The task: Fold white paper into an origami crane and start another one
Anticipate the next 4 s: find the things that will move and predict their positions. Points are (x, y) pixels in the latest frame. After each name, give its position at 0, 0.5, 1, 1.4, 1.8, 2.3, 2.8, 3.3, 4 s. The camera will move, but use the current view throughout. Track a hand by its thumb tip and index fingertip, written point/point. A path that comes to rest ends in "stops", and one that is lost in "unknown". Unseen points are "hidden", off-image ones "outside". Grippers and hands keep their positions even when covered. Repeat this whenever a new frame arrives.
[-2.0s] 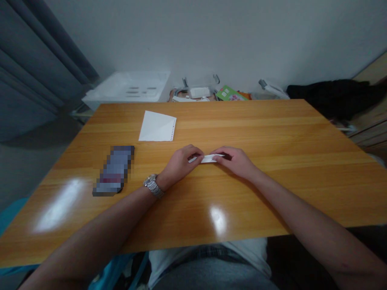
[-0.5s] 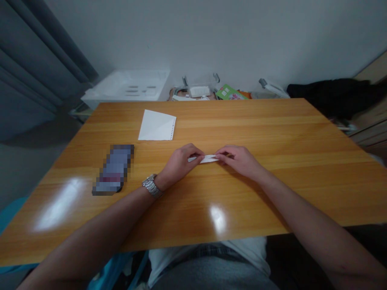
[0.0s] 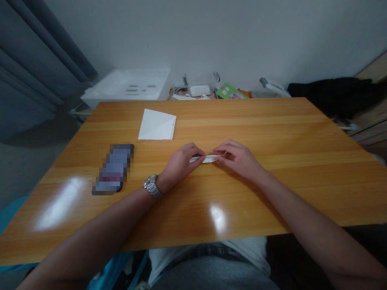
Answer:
white folded origami paper: (209, 159) (209, 163) (209, 160) (209, 159) (200, 154) (209, 162) (208, 165) (209, 158) (210, 162)
left hand: (204, 157)/(204, 158) (210, 163)/(210, 161) (208, 161)/(207, 161) (206, 159)/(205, 161) (198, 152)/(198, 154) (205, 162)/(206, 161) (211, 162)/(208, 164) (204, 159)/(204, 158) (207, 161)/(208, 161)
right hand: (216, 159)/(214, 153) (211, 161)/(212, 164) (213, 159)/(212, 162) (216, 158)/(215, 160) (226, 150)/(223, 152) (216, 159)/(216, 161) (213, 161)/(214, 163) (220, 155)/(220, 156) (214, 160)/(214, 161)

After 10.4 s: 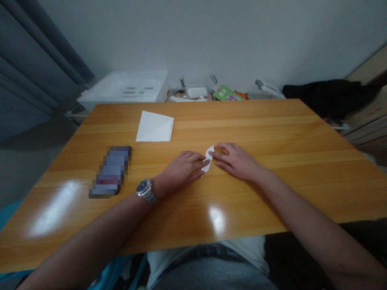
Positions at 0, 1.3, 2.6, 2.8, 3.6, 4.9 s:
left hand: (204, 173)/(211, 163) (209, 178)/(211, 163) (202, 164)/(199, 158) (203, 160)/(199, 155) (202, 154)/(202, 156) (201, 150)/(201, 155)
right hand: (217, 163)/(209, 154) (214, 158)/(214, 156) (209, 165)/(207, 162) (210, 163)/(208, 161) (210, 160)/(208, 162) (211, 159)/(210, 160)

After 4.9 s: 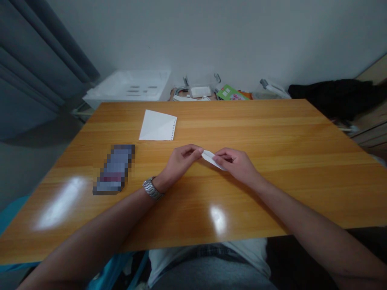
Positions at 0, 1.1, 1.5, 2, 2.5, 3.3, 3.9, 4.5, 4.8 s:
white folded origami paper: (210, 158) (210, 159) (208, 160) (208, 161) (209, 158) (214, 153) (208, 149) stops
left hand: (204, 150)/(204, 155) (209, 157)/(207, 157) (206, 155)/(204, 158) (207, 158)/(205, 160) (204, 155)/(202, 157) (209, 171)/(213, 156) (205, 165)/(209, 151) (202, 166)/(207, 152) (201, 166)/(207, 152)
right hand: (214, 158)/(213, 160) (213, 159)/(213, 160) (212, 163)/(212, 167) (212, 163)/(212, 166) (216, 159)/(215, 162) (222, 151)/(219, 150) (207, 164)/(206, 146) (211, 160)/(212, 145) (217, 157)/(221, 143)

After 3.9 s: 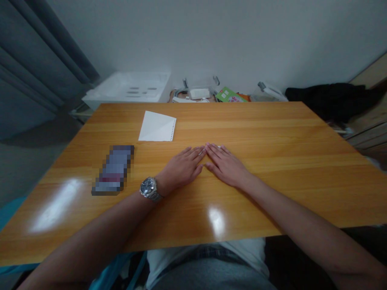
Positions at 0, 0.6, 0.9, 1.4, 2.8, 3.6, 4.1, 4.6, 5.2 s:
left hand: (204, 166)/(208, 152) (201, 167)/(206, 153) (200, 167)/(206, 153) (201, 167)/(207, 153) (196, 166)/(192, 151) (205, 166)/(205, 152) stops
right hand: (206, 165)/(205, 147) (210, 161)/(211, 146) (216, 158)/(220, 144) (207, 163)/(206, 146) unknown

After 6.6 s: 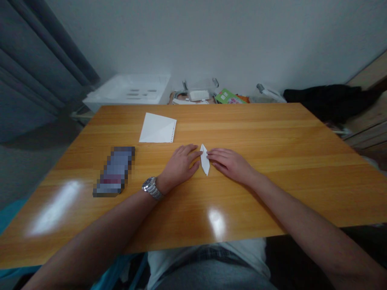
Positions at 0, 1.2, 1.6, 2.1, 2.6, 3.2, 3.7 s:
left hand: (200, 162)/(203, 153) (205, 164)/(207, 158) (205, 164)/(206, 161) (204, 162)/(205, 161) (205, 161)/(204, 161) (203, 161)/(203, 159) (203, 159)/(202, 154)

